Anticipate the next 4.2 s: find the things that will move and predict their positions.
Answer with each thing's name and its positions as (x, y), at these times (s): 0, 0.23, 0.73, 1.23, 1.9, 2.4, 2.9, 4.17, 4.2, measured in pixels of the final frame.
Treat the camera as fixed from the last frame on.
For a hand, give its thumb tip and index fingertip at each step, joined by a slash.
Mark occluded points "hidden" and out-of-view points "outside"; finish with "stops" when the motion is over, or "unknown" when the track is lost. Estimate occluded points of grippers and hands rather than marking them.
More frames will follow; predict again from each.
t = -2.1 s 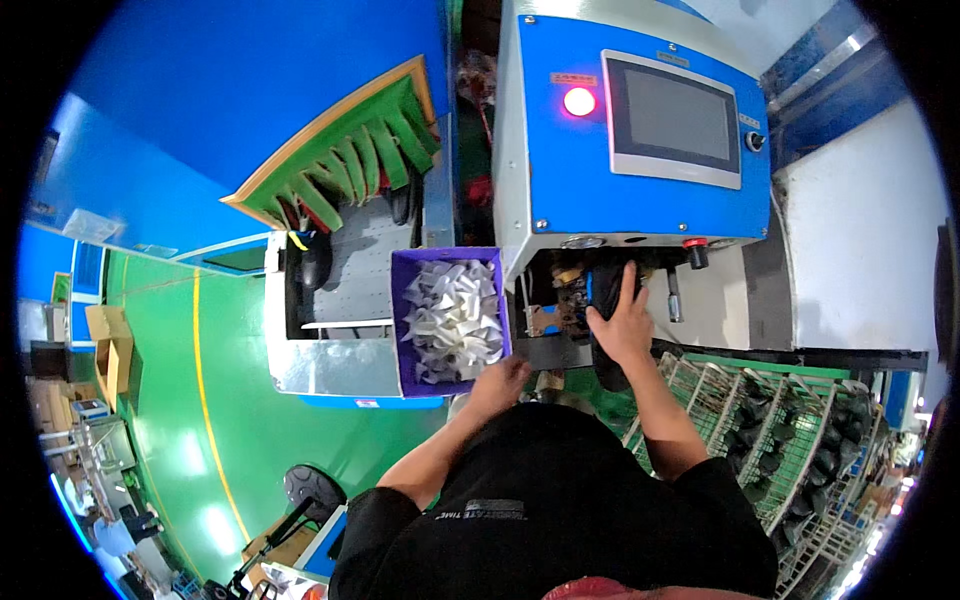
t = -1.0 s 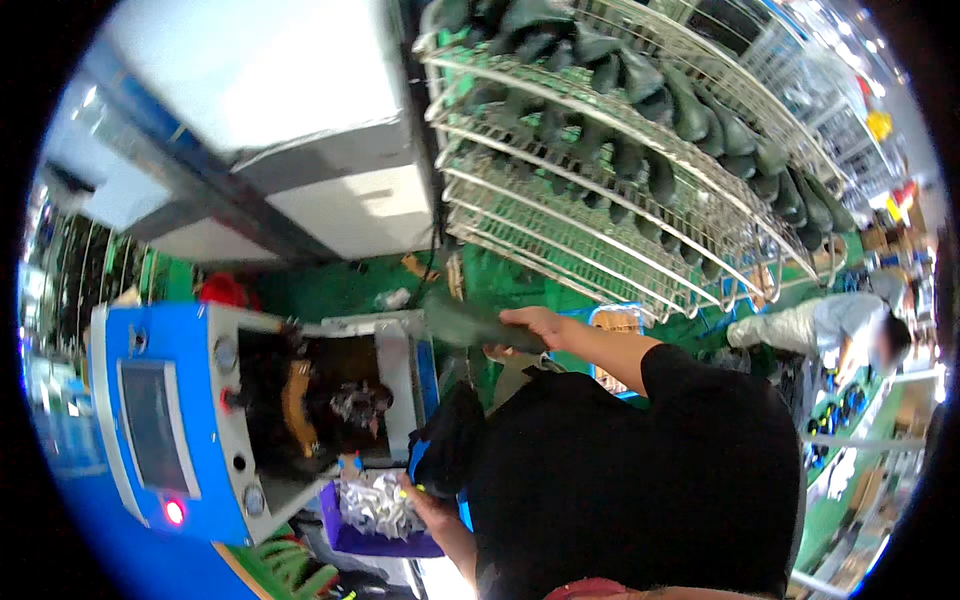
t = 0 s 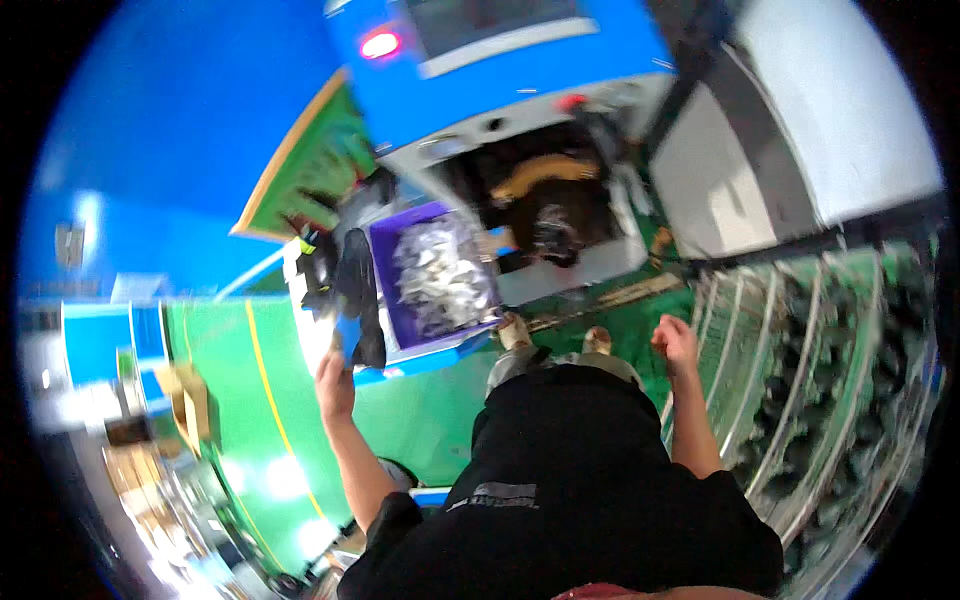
black and blue sneaker: (357, 300) (345, 353) (347, 345) stops
black and blue sneaker: (317, 267) (317, 267) (316, 257) (362, 265) (527, 295) (621, 284) (578, 316) (557, 229) (558, 229)
dark green shoe last: hidden hidden hidden hidden hidden (571, 242) (520, 297) hidden hidden
left hand: (334, 353)/(343, 343) (368, 374)/(363, 377) (329, 254)/(311, 255) (440, 238)/(430, 234) (564, 307)/(552, 308) (529, 362)/(518, 384) (538, 351)/(538, 357) (464, 289)/(460, 301) (458, 290)/(453, 300)
right hand: (664, 320)/(660, 321) (556, 185)/(553, 158) (447, 167)/(448, 109) (417, 159)/(413, 117) (521, 257)/(484, 245) (631, 265)/(608, 263) (592, 284)/(570, 303) (554, 226)/(569, 167) (554, 225)/(569, 167)

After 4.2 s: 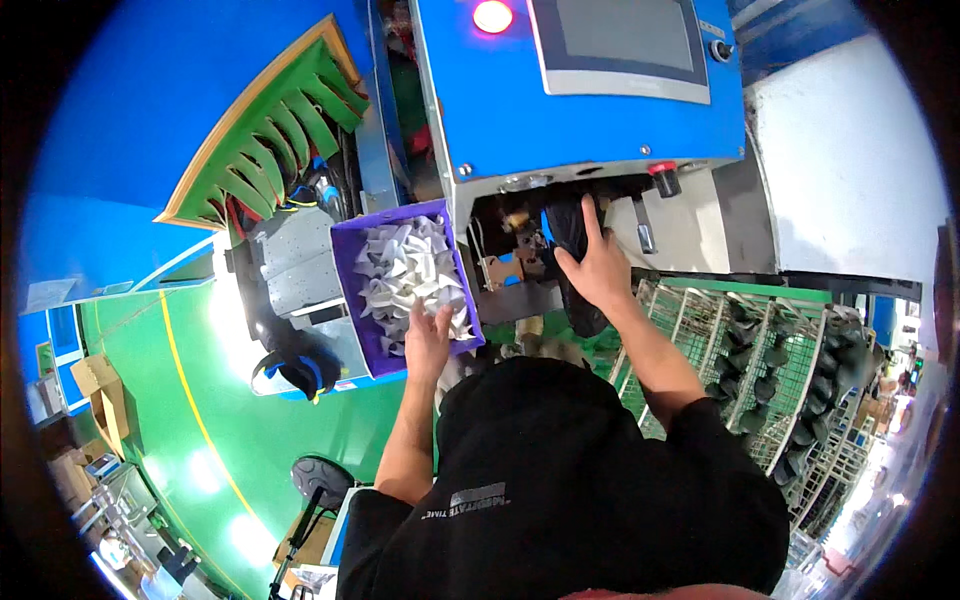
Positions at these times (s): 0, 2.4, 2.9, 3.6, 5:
black and blue sneaker: (298, 360) (291, 359) (308, 392) hidden hidden
black and blue sneaker: (573, 262) (342, 351) (319, 386) hidden hidden
black and blue sneaker: (333, 192) (333, 192) (333, 192) (333, 192) (457, 294)
left hand: (446, 307)/(433, 314) (350, 408)/(336, 384) (350, 415)/(334, 415) (352, 521)/(350, 525) (470, 381)/(426, 370)
right hand: (561, 253)/(590, 198) (635, 391)/(627, 390) (592, 322)/(590, 309) (518, 269)/(502, 247) (460, 365)/(477, 245)

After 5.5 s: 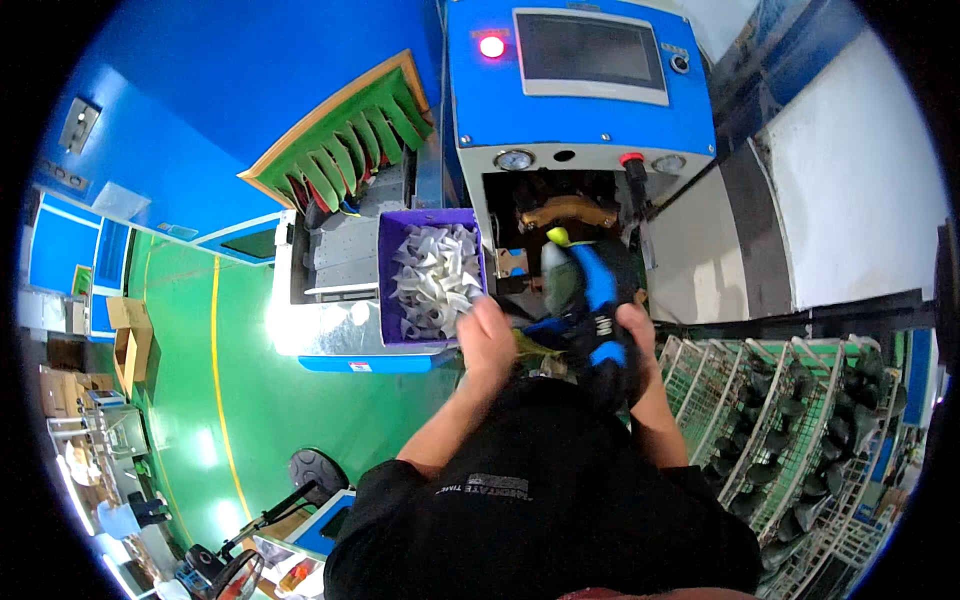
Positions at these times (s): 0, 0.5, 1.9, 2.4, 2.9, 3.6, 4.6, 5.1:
black and blue sneaker: (597, 318) (598, 349) (544, 338) (500, 355) (559, 368) (492, 336) hidden hidden
dark green shoe last: (558, 279) (560, 325) (563, 264) (557, 270) (653, 505) hidden hidden hidden
left hand: (496, 301)/(504, 326) (542, 325)/(530, 325) (525, 302)/(551, 332) (493, 320)/(510, 340) (575, 346)/(561, 351) (426, 336)/(443, 322) (394, 226)/(390, 206) (484, 282)/(486, 265)
right hand: (623, 308)/(604, 279) (609, 343)/(609, 302) (538, 380)/(562, 320) (557, 306)/(574, 281) (628, 528)/(623, 517) (628, 479)/(626, 482) (477, 165)/(491, 124) (452, 189)/(469, 150)

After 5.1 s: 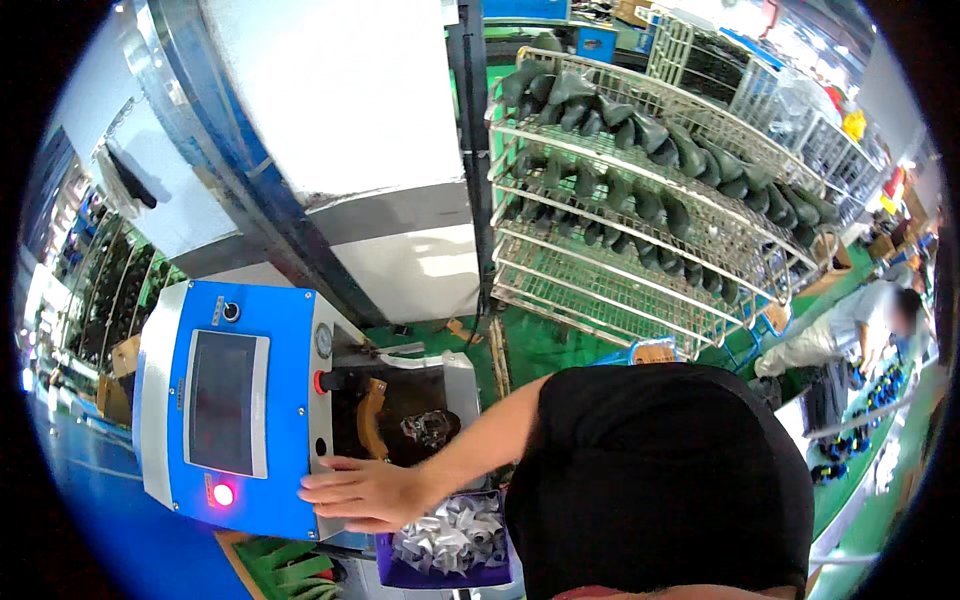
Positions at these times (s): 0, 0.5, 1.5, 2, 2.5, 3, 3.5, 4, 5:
black and blue sneaker: hidden (468, 491) (488, 387) (424, 417) (418, 410) (429, 407) (543, 420) (529, 463) (577, 362)
dark green shoe last: hidden hidden (461, 418) hidden hidden hidden (448, 407) (466, 404) (711, 298)
left hand: (444, 493)/(428, 490) (480, 450)/(473, 455) (479, 447)/(484, 459) (478, 496)/(492, 499) (467, 515)/(468, 516) (484, 491)/(491, 488) (500, 425)/(532, 412) (499, 477)/(510, 475) (568, 375)/(558, 379)
right hand: (356, 533)/(319, 517) (452, 488)/(400, 493) (481, 386)/(440, 364) (424, 427)/(373, 400) (436, 423)/(394, 387) (442, 408)/(381, 382) (571, 405)/(528, 396) (499, 400)/(476, 389) (718, 300)/(715, 300)

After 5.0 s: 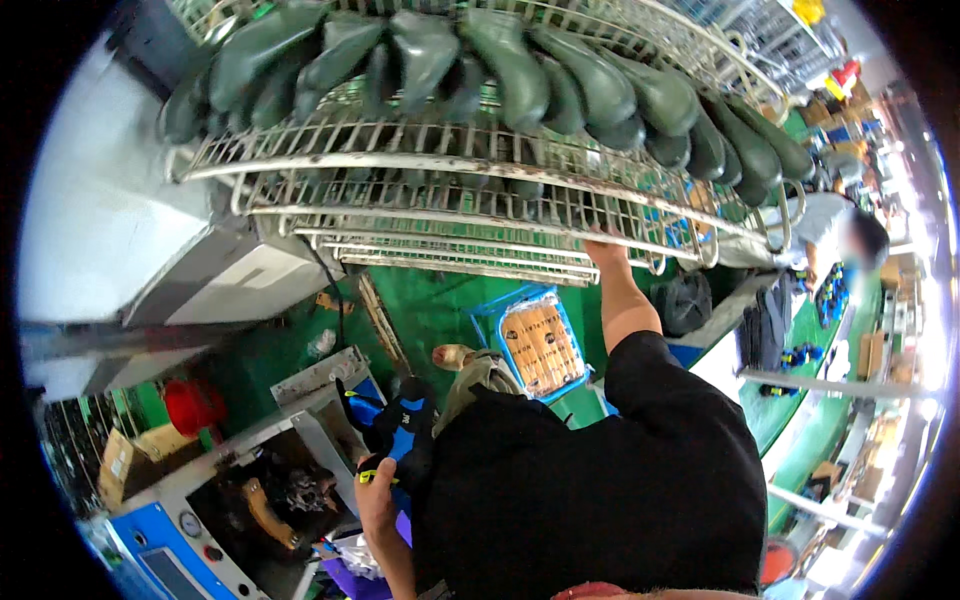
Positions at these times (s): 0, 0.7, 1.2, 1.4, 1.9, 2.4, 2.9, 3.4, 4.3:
black and blue sneaker: hidden outside (505, 591) (584, 564) (754, 492) hidden hidden hidden hidden
black and blue sneaker: (398, 432) (447, 593) (480, 584) (561, 559) (737, 497) hidden hidden hidden hidden
black and blue sneaker: (345, 581) (345, 581) (345, 581) (345, 581) (345, 581) (345, 581) (372, 589) outside (330, 516)
dark green shoe last: hidden hidden hidden hidden hidden (343, 594) (354, 598) (350, 584) (340, 538)
left hand: (387, 463)/(382, 458) (480, 587)/(479, 591) (505, 577)/(517, 580) (584, 553)/(598, 551) (716, 498)/(722, 484) (385, 581)/(390, 590) (372, 586)/(376, 592) outside (338, 533)/(342, 521)
right hand: (610, 225)/(605, 228) (411, 336)/(422, 339) (362, 424)/(357, 415) (361, 443)/(356, 434) (346, 519)/(339, 519) outside outside outside/(316, 595) (310, 521)/(298, 493)

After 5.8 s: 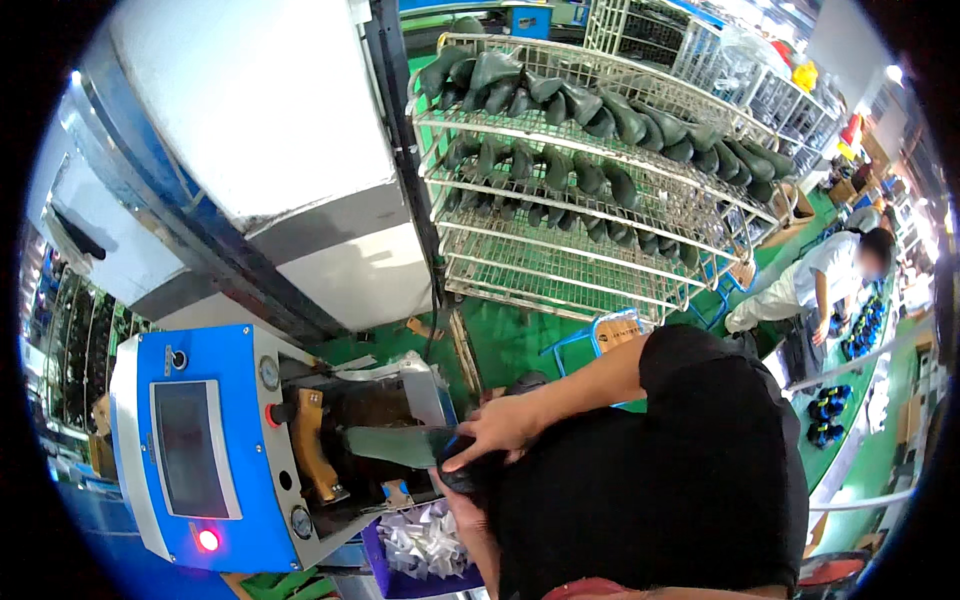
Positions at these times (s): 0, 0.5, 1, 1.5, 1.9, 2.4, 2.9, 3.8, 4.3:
black and blue sneaker: (473, 462) (474, 468) (484, 423) (453, 598) outside stops
black and blue sneaker: outside outside outside outside outside outside outside (455, 411) (387, 416)
dark green shoe last: (398, 444) (408, 381) (559, 72) hidden hidden hidden hidden hidden hidden
dark green shoe last: hidden hidden hidden hidden hidden hidden outside (453, 441) hidden
left hand: (431, 465)/(459, 442) (450, 493)/(457, 483) (451, 441)/(453, 436) outside/(458, 591) outside outside outside (461, 459)/(474, 453) (443, 481)/(452, 488)
right hand: (508, 463)/(446, 465) (458, 387)/(421, 356) (541, 81)/(552, 64) (445, 207)/(445, 195) (302, 520)/(279, 521) (318, 524)/(280, 506) (344, 552)/(306, 548) (461, 388)/(432, 395) (395, 413)/(347, 384)

